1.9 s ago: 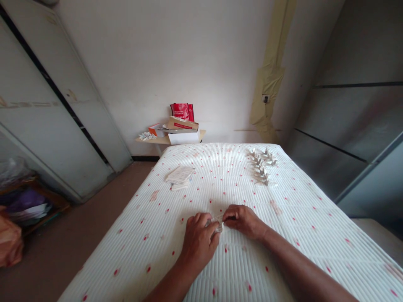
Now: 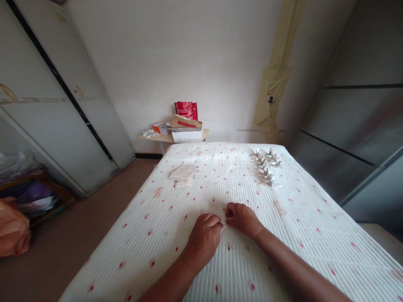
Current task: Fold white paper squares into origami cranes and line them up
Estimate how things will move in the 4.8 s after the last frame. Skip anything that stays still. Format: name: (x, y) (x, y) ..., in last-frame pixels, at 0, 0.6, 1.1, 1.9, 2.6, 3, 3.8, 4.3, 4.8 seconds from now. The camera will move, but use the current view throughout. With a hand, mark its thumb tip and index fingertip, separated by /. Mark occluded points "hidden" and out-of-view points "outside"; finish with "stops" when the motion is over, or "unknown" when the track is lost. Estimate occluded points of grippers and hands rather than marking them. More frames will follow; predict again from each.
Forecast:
left hand: (221, 228)/(226, 230) (220, 235)/(227, 233) (218, 235)/(227, 232) (218, 236)/(227, 232) (219, 236)/(226, 234) (221, 236)/(226, 235) (220, 228)/(225, 229) (219, 229)/(226, 226) (218, 222)/(224, 223)

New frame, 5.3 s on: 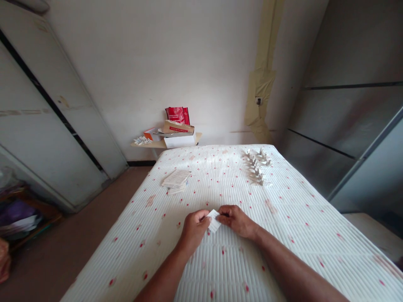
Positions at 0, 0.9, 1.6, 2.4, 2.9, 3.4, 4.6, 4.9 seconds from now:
left hand: (211, 218)/(215, 222) (208, 213)/(207, 207) (207, 229)/(211, 229) (205, 223)/(207, 228) stops
right hand: (217, 217)/(219, 224) (217, 221)/(213, 220) (221, 225)/(218, 227) (220, 217)/(220, 222) (219, 217)/(219, 220) (223, 216)/(219, 218) (220, 219)/(216, 211) (221, 220)/(216, 212)

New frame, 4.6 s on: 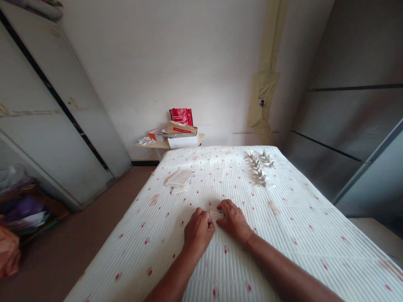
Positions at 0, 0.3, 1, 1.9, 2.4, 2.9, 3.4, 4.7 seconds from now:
left hand: (208, 223)/(209, 224) (205, 224)/(208, 225) (207, 225)/(207, 224) (205, 226)/(220, 207) (208, 220)/(215, 207) (207, 215)/(209, 207) (205, 223)/(214, 214) (210, 223)/(215, 225)
right hand: (223, 220)/(218, 211) (223, 220)/(218, 212) (225, 219)/(219, 211) (225, 222)/(225, 220) (225, 216)/(225, 217) (212, 227)/(217, 220) (218, 219)/(214, 222) (221, 219)/(220, 223)

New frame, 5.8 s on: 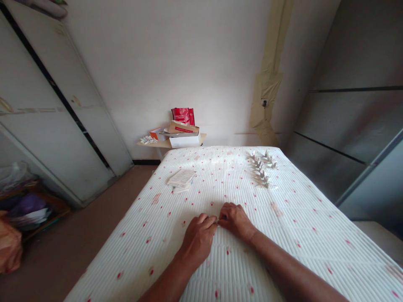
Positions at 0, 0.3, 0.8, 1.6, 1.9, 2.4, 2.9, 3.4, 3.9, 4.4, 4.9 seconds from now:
right hand: (220, 220)/(222, 223) (226, 217)/(224, 219) (224, 222)/(220, 213) (228, 221)/(224, 221) (227, 219)/(223, 221) (228, 217)/(223, 220) (232, 215)/(227, 216) (224, 223)/(222, 217) (231, 217)/(227, 214) (225, 220)/(223, 215) (231, 218)/(224, 215)

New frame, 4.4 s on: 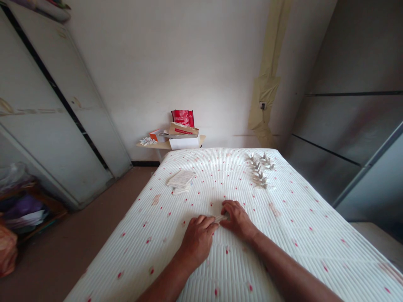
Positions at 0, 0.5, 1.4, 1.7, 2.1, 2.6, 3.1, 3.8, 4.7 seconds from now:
left hand: (211, 232)/(221, 227) (210, 233)/(218, 233) (212, 225)/(215, 227) (212, 224)/(214, 223) (210, 224)/(214, 221) (210, 224)/(214, 220) (206, 226)/(213, 217) (205, 227)/(212, 211) (209, 220)/(214, 215)
right hand: (224, 221)/(222, 216) (230, 219)/(224, 215) (225, 220)/(222, 216) (225, 220)/(222, 217) (230, 216)/(223, 214) (225, 215)/(220, 211) (234, 216)/(224, 209) (226, 223)/(218, 218) (220, 214)/(215, 217)

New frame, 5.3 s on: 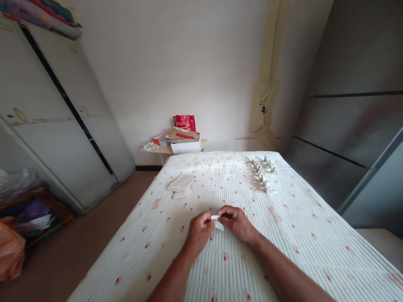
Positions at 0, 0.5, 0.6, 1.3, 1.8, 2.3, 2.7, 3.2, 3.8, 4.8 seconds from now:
left hand: (214, 220)/(212, 227) (209, 221)/(213, 225) (207, 224)/(213, 227) (211, 227)/(214, 232) (209, 224)/(211, 229) (209, 224)/(210, 228) (207, 224)/(210, 225) (207, 224)/(210, 226) (207, 224)/(211, 226) (212, 220)/(211, 219)
right hand: (219, 218)/(218, 218) (224, 221)/(218, 222) (222, 223)/(218, 226) (221, 225)/(220, 230) (222, 220)/(220, 225) (221, 220)/(220, 224) (224, 221)/(220, 222) (219, 223)/(219, 220) (225, 222)/(219, 217) (224, 220)/(219, 217)

